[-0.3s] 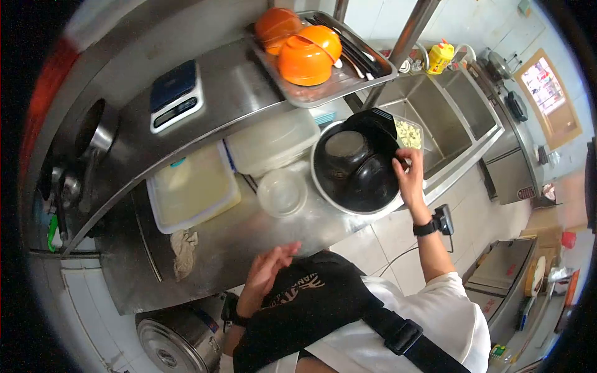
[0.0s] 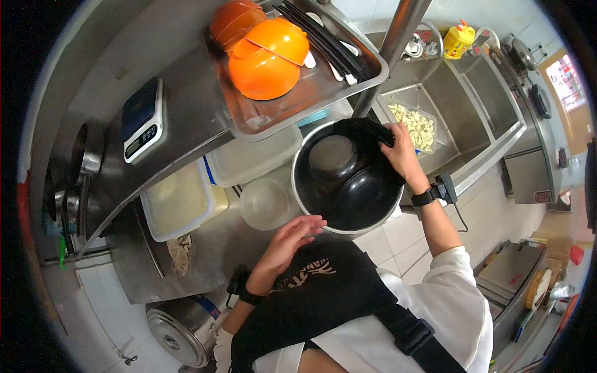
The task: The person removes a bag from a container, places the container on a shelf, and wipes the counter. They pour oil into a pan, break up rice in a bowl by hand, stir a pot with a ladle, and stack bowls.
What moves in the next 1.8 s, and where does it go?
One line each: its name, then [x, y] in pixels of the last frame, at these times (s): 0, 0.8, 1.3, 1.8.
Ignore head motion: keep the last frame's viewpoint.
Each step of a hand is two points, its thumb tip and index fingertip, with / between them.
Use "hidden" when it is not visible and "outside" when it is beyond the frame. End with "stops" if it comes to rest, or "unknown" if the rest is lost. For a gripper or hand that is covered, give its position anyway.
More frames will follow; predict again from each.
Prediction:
black octagonal plastic tray: [371, 133] [403, 212] [366, 205] hidden
left hand: [306, 224]/[318, 219] [336, 206]/[341, 198] [323, 206]/[325, 194] [311, 163]/[320, 170]
right hand: [383, 146]/[390, 124] [428, 191]/[416, 164] [384, 175]/[381, 177] [341, 129]/[341, 140]

